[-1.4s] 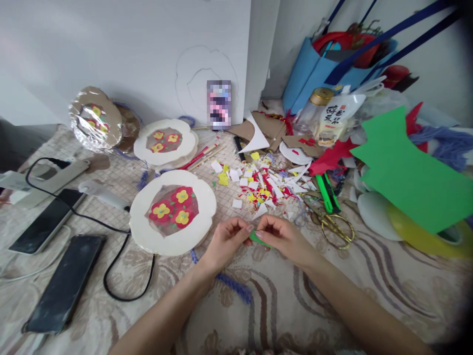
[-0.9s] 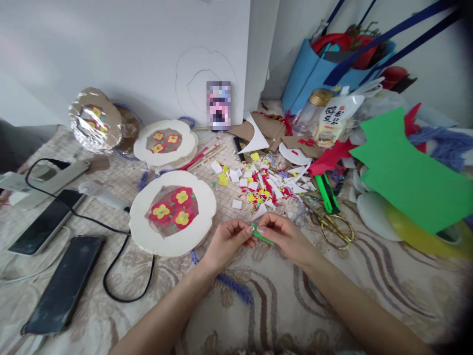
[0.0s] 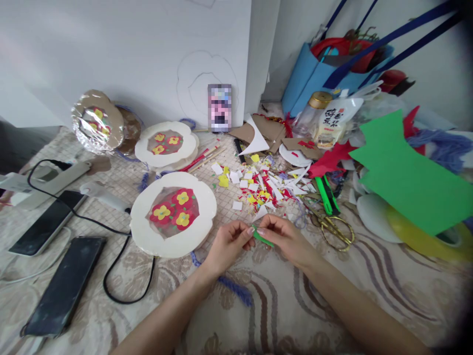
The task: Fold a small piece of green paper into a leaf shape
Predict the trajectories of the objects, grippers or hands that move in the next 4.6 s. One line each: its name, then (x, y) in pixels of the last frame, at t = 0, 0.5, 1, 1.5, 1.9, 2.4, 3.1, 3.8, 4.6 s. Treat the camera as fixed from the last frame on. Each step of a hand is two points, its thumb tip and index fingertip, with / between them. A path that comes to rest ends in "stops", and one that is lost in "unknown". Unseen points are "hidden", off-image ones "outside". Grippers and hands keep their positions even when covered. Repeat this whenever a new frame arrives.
small green paper piece: (260, 237) (260, 236) (259, 232) (255, 226) (254, 227) (253, 228) (257, 222) (255, 229) (256, 229)
left hand: (256, 228)/(252, 239) (256, 227)/(254, 240) (260, 231)/(255, 236) (253, 227)/(251, 231) (258, 231)/(254, 235) (258, 232)/(254, 235) (255, 220)/(250, 226) stops
right hand: (258, 230)/(264, 236) (258, 230)/(264, 236) (259, 225)/(261, 232) (266, 231)/(262, 230) (262, 227)/(262, 228) (261, 228)/(257, 225) (257, 210)/(256, 219) (256, 223)/(257, 228) (256, 221)/(257, 226)

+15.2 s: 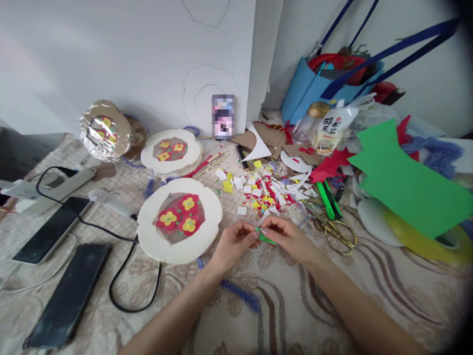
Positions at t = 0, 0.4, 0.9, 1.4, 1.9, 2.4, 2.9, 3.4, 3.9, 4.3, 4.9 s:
left hand: (261, 233)/(257, 235) (263, 238)/(258, 234) (264, 239)/(257, 234) (263, 238)/(256, 234) (261, 235)/(256, 234) (261, 235)/(256, 233) (261, 235)/(255, 231) (262, 237)/(255, 230) (261, 233)/(256, 230) (258, 229)/(254, 233) (252, 223)/(249, 231)
right hand: (261, 230)/(264, 236) (261, 229)/(264, 235) (260, 230)/(263, 236) (260, 229)/(263, 235) (260, 228)/(263, 234) (261, 228)/(263, 234) (261, 228)/(263, 234) (261, 228)/(264, 234) (261, 227)/(263, 234) (260, 226)/(261, 232) (236, 137)/(226, 134)

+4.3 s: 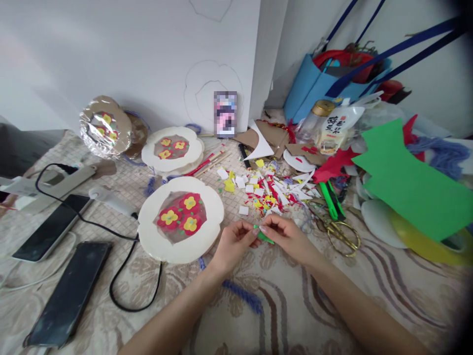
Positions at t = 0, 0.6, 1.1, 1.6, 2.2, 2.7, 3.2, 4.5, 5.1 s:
right hand: (262, 226)/(264, 233) (238, 136)/(228, 132) (241, 139)/(233, 134) (274, 202)/(272, 204) (271, 234)/(268, 226) (269, 236)/(266, 231) (269, 235)/(266, 233) (274, 231)/(267, 230) (275, 240)/(265, 239)

